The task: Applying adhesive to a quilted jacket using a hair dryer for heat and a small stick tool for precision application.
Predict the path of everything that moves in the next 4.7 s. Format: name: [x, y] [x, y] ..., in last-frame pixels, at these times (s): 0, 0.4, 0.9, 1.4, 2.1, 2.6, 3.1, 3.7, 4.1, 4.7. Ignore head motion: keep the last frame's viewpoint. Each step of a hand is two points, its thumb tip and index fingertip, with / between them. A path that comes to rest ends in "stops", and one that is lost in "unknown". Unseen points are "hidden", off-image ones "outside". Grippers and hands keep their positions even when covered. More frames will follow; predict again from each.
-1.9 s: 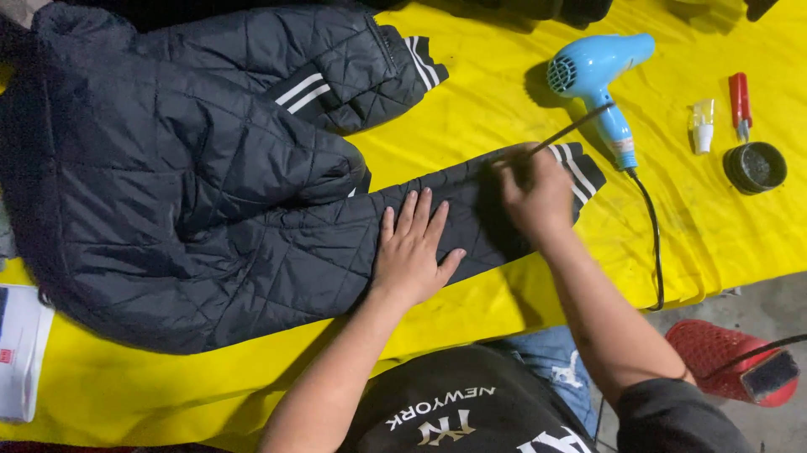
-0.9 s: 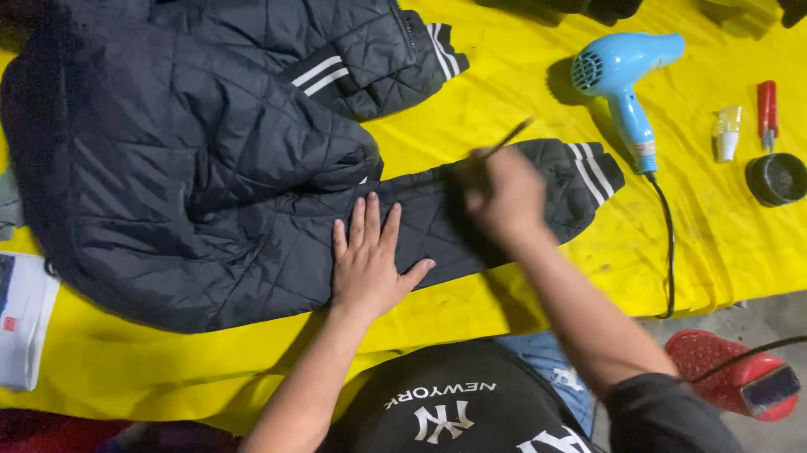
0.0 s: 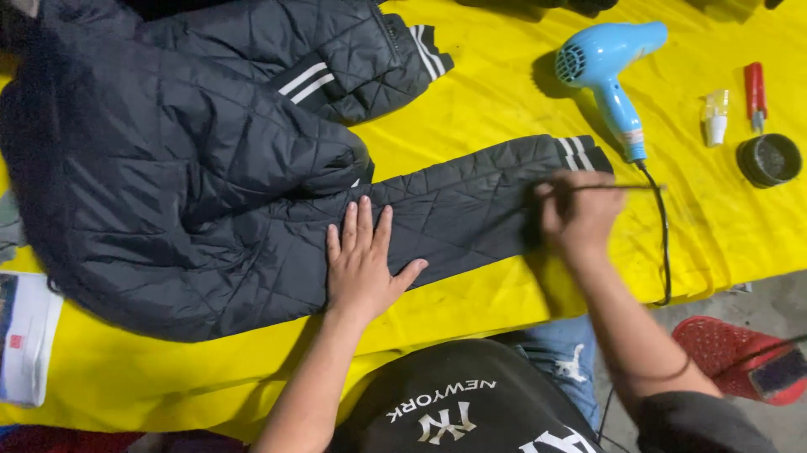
thin stick with cloth-wrapped tip: [599, 187] [603, 201] [582, 202] [573, 192] [492, 201] [463, 176] [484, 134] [430, 188] [460, 171] [416, 213]
left hand: [424, 263]/[387, 209] [424, 264]/[389, 209] [424, 263]/[388, 210] [389, 270]/[349, 221] [396, 248]/[372, 203] [393, 253]/[364, 203] [394, 253]/[364, 204] [395, 258]/[365, 206] [391, 259]/[364, 207] [394, 260]/[370, 210]
right hand: [549, 194]/[552, 185] [561, 216]/[568, 196] [556, 223]/[562, 204] [542, 224]/[552, 196] [439, 229]/[443, 209] [414, 202]/[424, 185] [437, 172]/[449, 157] [408, 203]/[416, 189] [412, 197]/[426, 189] [390, 230]/[405, 221]

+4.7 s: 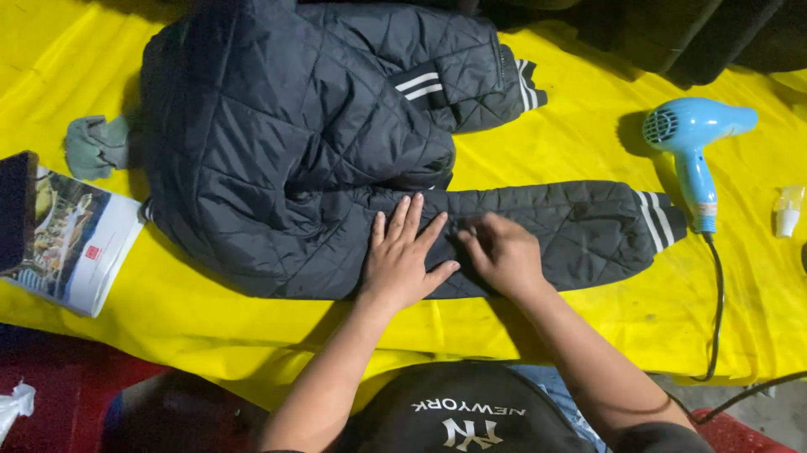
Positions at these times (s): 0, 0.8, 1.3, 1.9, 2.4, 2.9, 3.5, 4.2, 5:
thin stick with cloth-wrapped tip: [485, 228] [544, 232] [531, 229] [520, 211] [523, 196] [457, 215] [486, 217] [615, 177] [615, 177]
small clear spray bottle with white top: [788, 211] [788, 211] [788, 211] [788, 211] [788, 211] [788, 211] [788, 211] [788, 211] [616, 233]
left hand: [458, 266]/[445, 214] [451, 265]/[440, 218] [440, 257]/[448, 223] [437, 265]/[445, 232] [425, 259]/[432, 224] [406, 249]/[407, 209] [408, 254]/[407, 210] stops
right hand: [458, 238]/[472, 233] [481, 275]/[481, 269] [473, 266]/[476, 273] [460, 220]/[462, 220] [456, 222]/[460, 219] [430, 230]/[441, 225] [434, 258]/[449, 262] [773, 211]/[791, 209] [659, 235]/[666, 239]

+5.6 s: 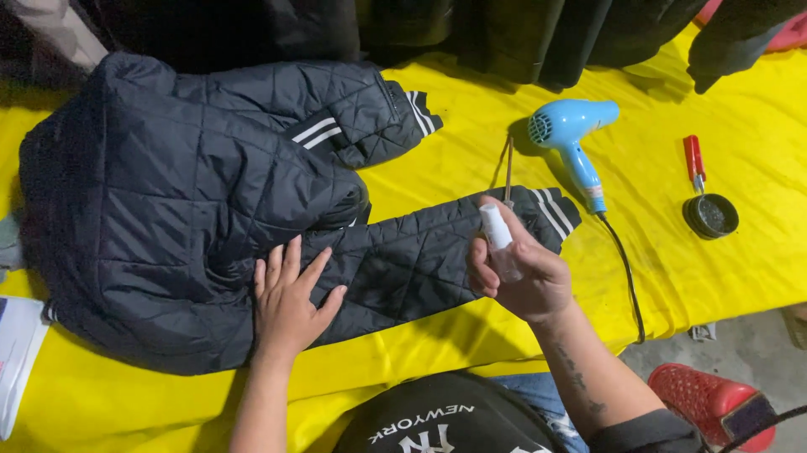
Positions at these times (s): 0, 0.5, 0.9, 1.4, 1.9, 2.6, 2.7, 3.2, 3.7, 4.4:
small clear spray bottle with white top: [502, 245] [528, 257] [513, 257] [514, 264] [569, 250] [433, 267] [411, 270] [361, 283] [359, 281] [390, 275]
left hand: [342, 288]/[329, 250] [343, 289]/[330, 251] [344, 290]/[330, 251] [341, 289]/[327, 251] [341, 288]/[328, 251] [343, 289]/[329, 250] [342, 289]/[329, 251] [276, 311]/[278, 250] [269, 293]/[291, 253] [286, 283]/[295, 254]
right hand: [517, 249]/[485, 200] [544, 277]/[529, 216] [517, 271]/[499, 219] [511, 269]/[502, 231] [559, 252]/[556, 223] [420, 272]/[408, 252] [398, 280]/[384, 254] [342, 292]/[327, 273] [340, 291]/[325, 272] [378, 286]/[368, 264]

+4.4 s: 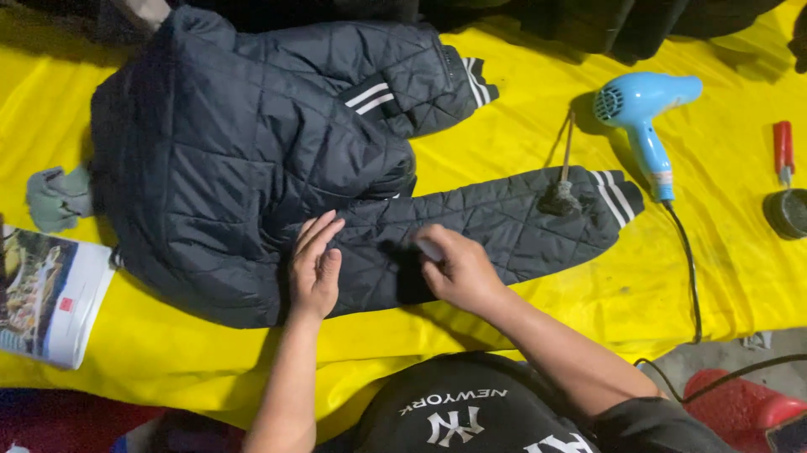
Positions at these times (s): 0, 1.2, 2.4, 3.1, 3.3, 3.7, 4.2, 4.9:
small clear spray bottle with white top: [432, 252] [542, 242] [541, 249] [551, 247] [526, 272] [561, 278] [530, 274] [591, 225]
left hand: [333, 251]/[342, 223] [346, 246]/[346, 225] [346, 250]/[346, 229] [348, 247]/[348, 226] [352, 249]/[350, 226] [457, 283]/[448, 236] [448, 282]/[442, 241] [392, 280]/[376, 248]
right hand: [423, 262]/[415, 239] [531, 246]/[522, 239] [534, 221]/[527, 252] [570, 226]/[539, 256] [518, 248]/[512, 281] [555, 266]/[553, 292] [526, 281]/[511, 249] [584, 239]/[593, 206]

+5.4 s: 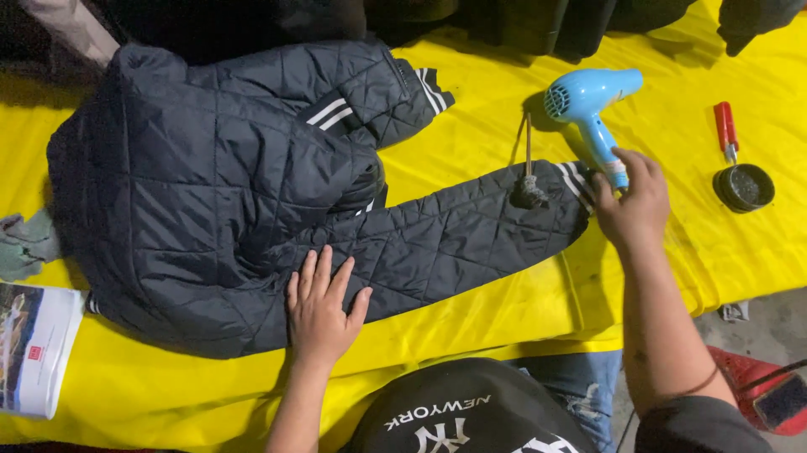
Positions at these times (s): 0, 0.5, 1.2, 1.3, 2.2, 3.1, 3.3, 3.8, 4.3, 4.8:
thin stick with cloth-wrapped tip: [528, 160] [522, 149] [491, 168] [406, 222] [480, 160] [462, 184] [450, 182] [461, 181] [469, 201] [475, 214]
left hand: [368, 293]/[352, 260] [369, 290]/[352, 262] [379, 270]/[357, 235] [378, 271]/[355, 238] [372, 276]/[331, 235] [373, 277]/[337, 233] [375, 275]/[338, 233] stops
right hand: [601, 179]/[614, 152] [521, 168]/[526, 166] [446, 203]/[449, 202] [389, 241]/[393, 233] [451, 202]/[464, 216] [440, 221]/[444, 204] [417, 215]/[421, 208] [427, 213]/[427, 200] [429, 233]/[434, 223] [445, 241]/[443, 226]

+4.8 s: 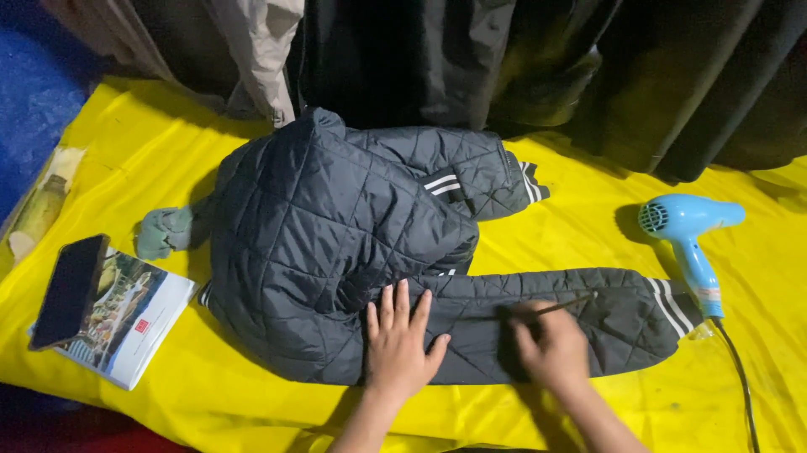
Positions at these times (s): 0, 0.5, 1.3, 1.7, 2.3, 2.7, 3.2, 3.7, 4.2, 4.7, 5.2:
thin stick with cloth-wrapped tip: [555, 307] [558, 320] [579, 342] [567, 382] [581, 384] [586, 364] [576, 330] [593, 297] [607, 275] [610, 261] [611, 275]
dark quilted jacket with striped cuffs: [366, 249] [366, 249] [366, 249] [366, 249] [369, 257] [348, 257] [362, 257] stops
left hand: [446, 336]/[428, 291] [471, 362]/[474, 324] [476, 363]/[479, 325] [506, 360]/[509, 328] [452, 322]/[439, 279] [398, 311]/[371, 288] [529, 329]/[515, 285] [531, 334]/[514, 289] stops
right hand: [520, 325]/[520, 310] [532, 331]/[535, 321] [543, 349]/[544, 339] [527, 373]/[521, 362] [546, 364]/[539, 352] [545, 351]/[545, 341] [550, 333]/[547, 328] [564, 303]/[557, 302] [599, 275]/[598, 292] [590, 268]/[593, 275] [592, 276]/[604, 278]

